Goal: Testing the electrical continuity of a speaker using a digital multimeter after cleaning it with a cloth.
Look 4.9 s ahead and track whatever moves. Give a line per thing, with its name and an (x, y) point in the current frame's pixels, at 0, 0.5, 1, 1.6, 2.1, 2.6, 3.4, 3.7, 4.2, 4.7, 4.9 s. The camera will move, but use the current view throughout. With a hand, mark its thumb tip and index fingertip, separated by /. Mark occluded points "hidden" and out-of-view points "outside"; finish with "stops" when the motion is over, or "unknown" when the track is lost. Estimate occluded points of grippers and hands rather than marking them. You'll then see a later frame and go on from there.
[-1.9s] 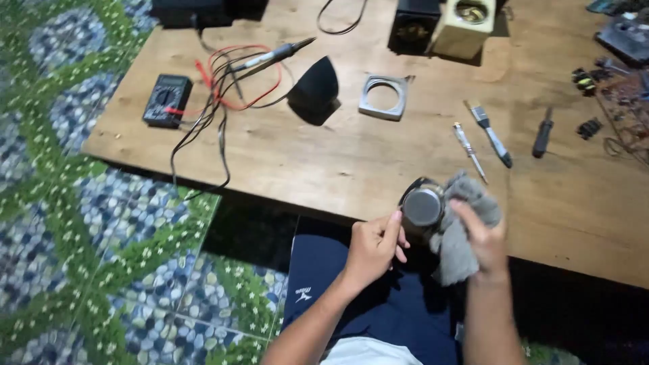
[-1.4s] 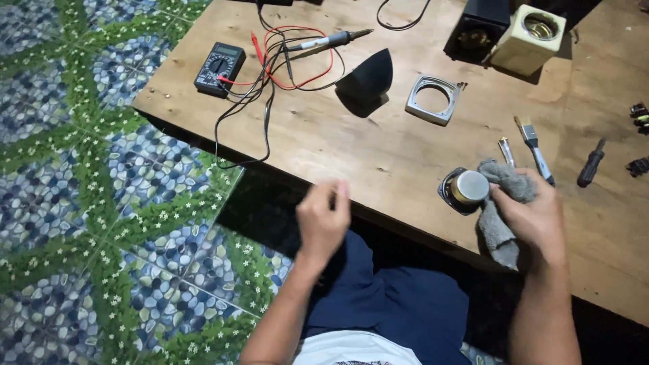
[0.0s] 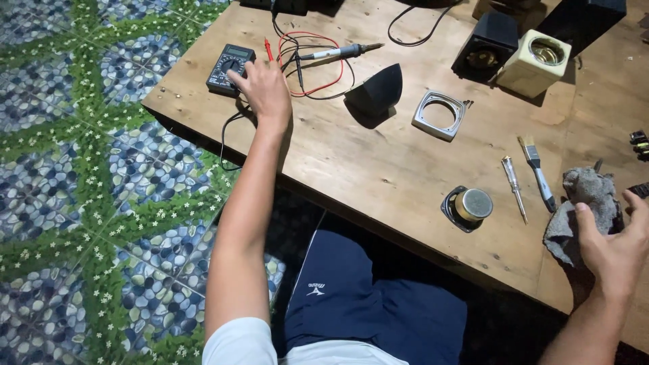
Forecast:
black digital multimeter: (230, 69) (230, 68) (234, 66) (234, 66) (234, 66) (228, 73) (231, 82) (230, 86) (239, 87) stops
red test probe with lead: (268, 49) (268, 49) (268, 49) (268, 49) (269, 47) (278, 61) (270, 85) (298, 99) (305, 127) (298, 167) (304, 148)
black test probe with lead: (299, 70) (299, 70) (299, 70) (299, 70) (284, 60) (268, 50) (252, 87) (259, 110) (277, 155) (281, 200) (254, 226)
grey soldering iron: (340, 52) (340, 52) (361, 66) (365, 73) stops
left hand: (275, 77)/(275, 73) (279, 73)/(276, 71) (343, 89)/(332, 85) (339, 77)/(330, 61) (284, 63)/(279, 59) (271, 57)/(262, 64) (250, 88)/(250, 97) (270, 103)/(257, 73) (289, 150)/(292, 125) (269, 177)/(283, 137) (255, 185)/(245, 152)
right hand: (584, 206)/(626, 193) (591, 212)/(623, 199) (587, 219)/(615, 208) (583, 220)/(611, 210) (580, 219)/(608, 210) (581, 221)/(606, 213) (589, 207)/(610, 194) (516, 184)/(535, 162) (355, 146)/(349, 127) (313, 166)/(309, 158) (315, 151)/(313, 146)

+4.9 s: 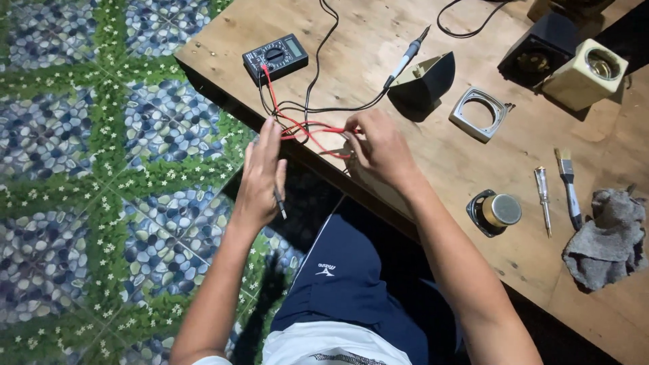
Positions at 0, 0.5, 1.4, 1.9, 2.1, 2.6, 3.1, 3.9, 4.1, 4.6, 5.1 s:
small round speaker driver: (495, 212) (495, 212) (495, 212) (495, 212) (495, 212) (495, 212) (495, 212) (495, 212) (484, 202) (478, 204) (477, 201)
red test probe with lead: (338, 130) (315, 236) (344, 232) (414, 286) (444, 306) (425, 289) (371, 276) (394, 296) (393, 294) (392, 293) (409, 277)
black test probe with lead: (279, 202) (263, 186) (379, 278) (411, 315) (424, 331) (409, 277) (356, 222) (387, 244) (386, 243) (385, 243) (415, 271)
left hand: (284, 160)/(279, 125) (263, 174)/(285, 184) (378, 264)/(365, 297) (438, 314)/(412, 333) (443, 322)/(446, 348) (438, 305)/(450, 286) (367, 215)/(369, 249) (400, 245)/(390, 274) (399, 243)/(389, 272) (400, 244)/(389, 272) (410, 236)/(406, 264)
right hand: (347, 135)/(347, 129) (329, 193)/(333, 180) (390, 264)/(387, 241) (407, 290)/(409, 279) (450, 309)/(433, 287) (417, 313)/(407, 307) (526, 244)/(548, 210) (479, 219)/(515, 192) (482, 216)/(496, 187) (471, 215)/(495, 185) (425, 280)/(439, 258)

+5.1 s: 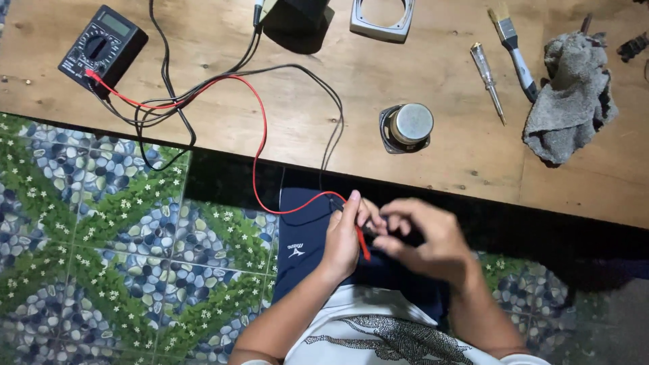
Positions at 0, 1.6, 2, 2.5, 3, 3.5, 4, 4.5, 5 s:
red test probe with lead: (362, 243) (394, 218) (398, 234) (466, 239) (349, 205) (396, 229) (393, 252) (405, 239) (412, 218)
black test probe with lead: (369, 230) (462, 209) (455, 206) (383, 255) (434, 213) (394, 279) (405, 282) (414, 264) (393, 231)
left hand: (355, 192)/(360, 225) (387, 197)/(395, 231) (394, 226)/(392, 262) (461, 247)/(483, 245) (349, 246)/(350, 280) (393, 243)/(406, 248) (394, 222)/(434, 220) (394, 223)/(432, 208) (367, 226)/(394, 216)
right hand: (378, 241)/(384, 212) (433, 217)/(418, 224) (431, 211)/(429, 209) (395, 265)/(390, 255) (417, 233)/(402, 223) (384, 280)/(376, 260) (392, 279)/(394, 285) (396, 256)/(394, 248) (408, 231)/(403, 224)

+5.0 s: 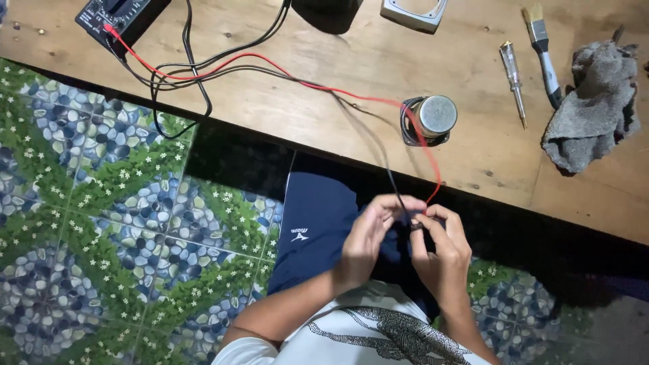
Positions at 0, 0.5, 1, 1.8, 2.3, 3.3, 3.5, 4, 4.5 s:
red test probe with lead: (426, 210) (455, 228) (379, 269) (396, 244) (396, 243) (359, 279) (350, 269) (397, 214) (411, 227)
black test probe with lead: (409, 219) (390, 250) (399, 219) (408, 214) (435, 216) (517, 235) (490, 213) (407, 266) (429, 245)
left hand: (382, 212)/(411, 205) (355, 187)/(362, 222) (377, 192)/(408, 212) (402, 196)/(441, 200) (387, 187)/(433, 200) (348, 194)/(373, 235) (329, 196)/(360, 221) (419, 195)/(452, 218) (396, 179)/(449, 200)
right hand: (420, 222)/(416, 215) (436, 226)/(443, 206) (388, 273)/(389, 281) (402, 235)/(426, 207) (421, 230)/(426, 226) (515, 238)/(506, 233) (518, 254)/(502, 259) (389, 271)/(387, 260) (417, 238)/(430, 220)

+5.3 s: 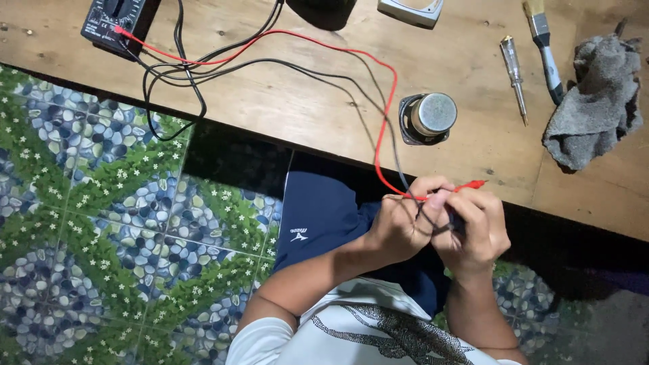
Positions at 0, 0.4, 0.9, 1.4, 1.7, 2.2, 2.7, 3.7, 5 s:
small round speaker driver: (429, 117) (429, 117) (426, 116) (378, 104) stops
red test probe with lead: (458, 189) (406, 168) (349, 170) (352, 151) (371, 143) (370, 142) (352, 139) (358, 143) (361, 142)
black test probe with lead: (453, 218) (525, 183) (452, 149) (436, 125) (447, 129) (438, 131) (434, 136) (430, 137) (430, 140)
left hand: (439, 189)/(448, 192) (387, 158)/(402, 187) (295, 158)/(327, 188) (305, 149)/(339, 170) (345, 146)/(367, 165) (360, 133)/(361, 141) (356, 122)/(347, 144) (350, 124)/(347, 152) (364, 120)/(351, 147)
right hand: (439, 194)/(445, 200) (511, 187)/(480, 180) (445, 124)/(444, 102) (440, 114)/(431, 115) (449, 122)/(444, 122) (429, 130)/(428, 126) (420, 134)/(423, 129) (417, 136)/(420, 132) (420, 138)/(422, 136)

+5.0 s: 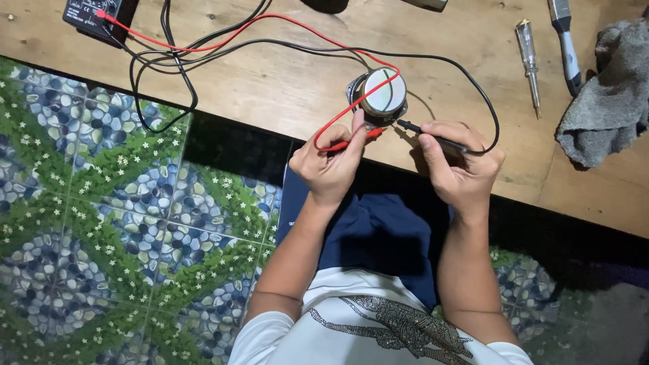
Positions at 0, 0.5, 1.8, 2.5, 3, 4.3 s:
red test probe with lead: (359, 139) (345, 135) (362, 138) stops
left hand: (362, 116)/(349, 145) (334, 121)/(331, 148) (348, 126)/(345, 157) (345, 124)/(345, 157) (343, 122)/(345, 156) (357, 121)/(350, 147)

